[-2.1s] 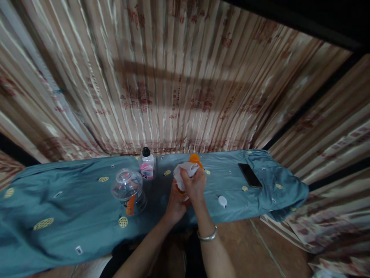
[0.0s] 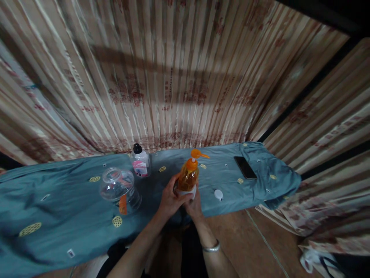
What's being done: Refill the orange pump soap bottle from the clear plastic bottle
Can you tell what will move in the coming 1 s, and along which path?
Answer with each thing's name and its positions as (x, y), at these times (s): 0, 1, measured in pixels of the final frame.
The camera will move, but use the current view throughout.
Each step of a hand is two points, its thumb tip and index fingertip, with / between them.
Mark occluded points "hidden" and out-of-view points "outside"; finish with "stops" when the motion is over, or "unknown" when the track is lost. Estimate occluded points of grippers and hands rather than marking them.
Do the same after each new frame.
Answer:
white wiping cloth: (190, 193) (188, 173)
left hand: (192, 194)/(183, 176) (186, 186)/(181, 175)
right hand: (178, 190)/(188, 176) (182, 167)/(185, 162)

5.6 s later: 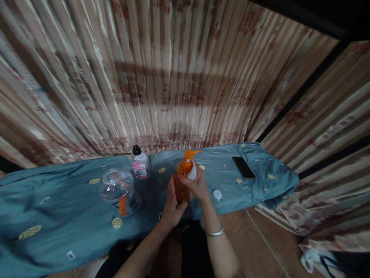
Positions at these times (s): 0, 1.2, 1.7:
white wiping cloth: (193, 172) (192, 181) (182, 207)
right hand: (178, 176)/(182, 163) (197, 172)/(182, 163) (185, 176)/(176, 178)

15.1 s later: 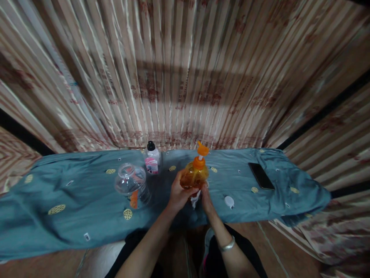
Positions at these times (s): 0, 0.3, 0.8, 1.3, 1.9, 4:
orange pump soap bottle: (194, 175) (186, 175) (190, 175) (189, 173) (188, 169) (206, 164)
white wiping cloth: (196, 198) (196, 206) (193, 211) (198, 211) (209, 195) (189, 194)
left hand: (199, 188)/(189, 172) (195, 188)/(183, 173) (196, 188)/(184, 172) (195, 183)/(184, 170) (196, 181)/(185, 168) (210, 175)/(200, 159)
right hand: (204, 181)/(191, 177) (201, 177)/(183, 176) (195, 187)/(181, 186) (194, 187)/(189, 192) (211, 178)/(203, 187) (203, 176)/(214, 161)

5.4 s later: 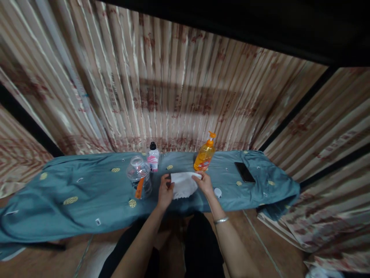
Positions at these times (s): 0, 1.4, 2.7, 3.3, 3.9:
small pink-labeled bottle with black cap: (153, 158) (153, 158) (190, 176) (178, 179) (178, 175)
left hand: (174, 181)/(170, 176) (168, 222)/(175, 201) (174, 186)/(171, 182) (179, 194)/(169, 175) (184, 184)/(172, 169)
right hand: (191, 175)/(193, 175) (176, 182)/(179, 172) (193, 172)/(197, 168) (178, 173)/(182, 165) (172, 161)/(174, 163)

